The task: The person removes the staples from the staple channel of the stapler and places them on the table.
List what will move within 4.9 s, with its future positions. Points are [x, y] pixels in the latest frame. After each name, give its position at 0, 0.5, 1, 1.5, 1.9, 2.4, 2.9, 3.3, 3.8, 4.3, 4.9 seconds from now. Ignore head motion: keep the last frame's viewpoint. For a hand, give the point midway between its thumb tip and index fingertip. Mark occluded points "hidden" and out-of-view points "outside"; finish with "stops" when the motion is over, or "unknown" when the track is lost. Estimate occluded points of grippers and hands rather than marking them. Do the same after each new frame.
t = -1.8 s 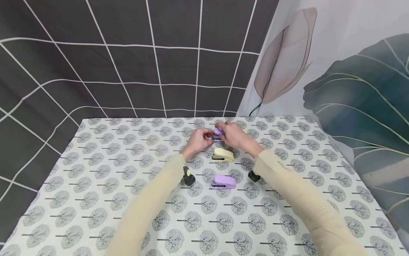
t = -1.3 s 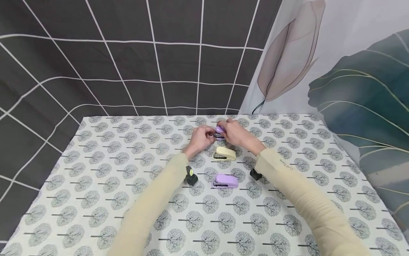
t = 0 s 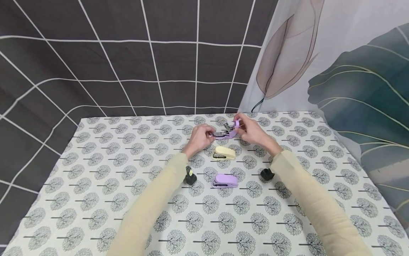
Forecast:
purple mini stapler: [228, 132] [230, 133] [231, 133] [231, 133] [226, 135] [220, 136] [218, 136] stops
right hand: [238, 127] [244, 130] [247, 132] [251, 115] [236, 118] [227, 127] [225, 133] [223, 137] [221, 138] [222, 136] [222, 134]

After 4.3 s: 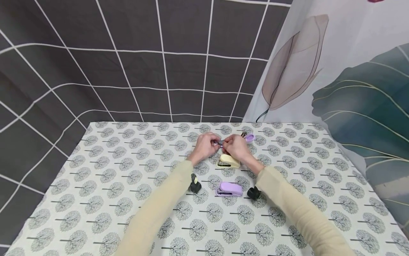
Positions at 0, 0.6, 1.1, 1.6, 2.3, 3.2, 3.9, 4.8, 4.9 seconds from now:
purple mini stapler: [221, 143] [221, 143] [222, 143] [223, 144] [228, 144] [237, 142] stops
strip of metal staples: hidden hidden hidden [225, 139] [233, 135] [252, 132] [262, 132] [258, 143] [258, 143]
right hand: [227, 144] [227, 142] [227, 141] [229, 139] [238, 135] [258, 129] [268, 131] [264, 143] [264, 144]

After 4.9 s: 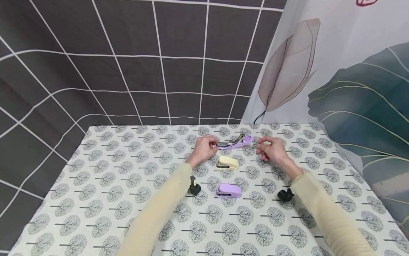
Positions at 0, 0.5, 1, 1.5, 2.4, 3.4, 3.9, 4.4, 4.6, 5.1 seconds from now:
left hand: [221, 146] [221, 146] [221, 146] [221, 146] [221, 146] [220, 146] [216, 160] [223, 167] stops
right hand: [261, 145] [260, 147] [260, 148] [260, 149] [260, 149] [265, 150] [240, 158] [227, 162] [227, 161] [224, 161]

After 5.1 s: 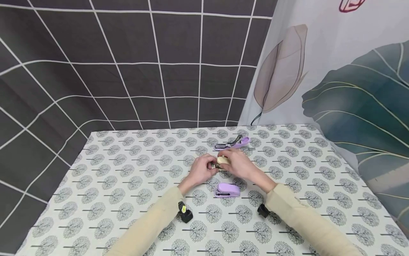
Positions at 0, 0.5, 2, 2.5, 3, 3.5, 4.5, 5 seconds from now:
yellow mini stapler: [222, 163] [222, 163] [226, 163] [229, 164] [230, 164] [232, 164] [235, 164] [235, 164]
right hand: [222, 161] [222, 161] [232, 158] [238, 159] [242, 160] [244, 160] [250, 162] [257, 157]

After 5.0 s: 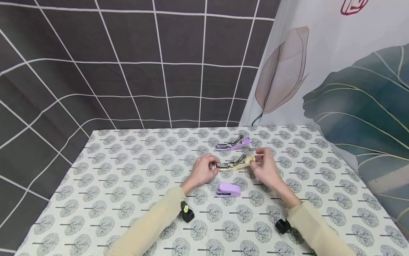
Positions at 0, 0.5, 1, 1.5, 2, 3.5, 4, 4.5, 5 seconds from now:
yellow mini stapler: [236, 164] [228, 167] [221, 167] stops
right hand: [257, 157] [241, 161] [228, 168] [227, 169] [226, 168] stops

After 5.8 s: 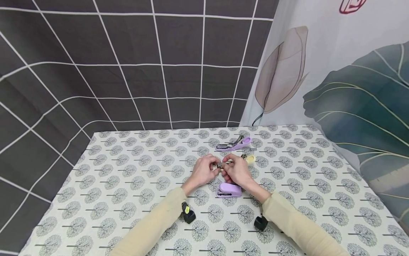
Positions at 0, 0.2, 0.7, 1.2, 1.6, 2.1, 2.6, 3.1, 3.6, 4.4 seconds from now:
yellow mini stapler: [220, 166] [220, 167] [222, 167] [225, 166] [233, 165] [237, 164] stops
strip of metal staples: hidden [223, 163] [224, 162] [230, 158] [241, 151] [255, 151] [261, 156] [262, 160] [260, 165] [257, 167]
right hand: [225, 165] [226, 164] [229, 164] [236, 159] [248, 153] [262, 152] [269, 156] [268, 162] [266, 166] [264, 169]

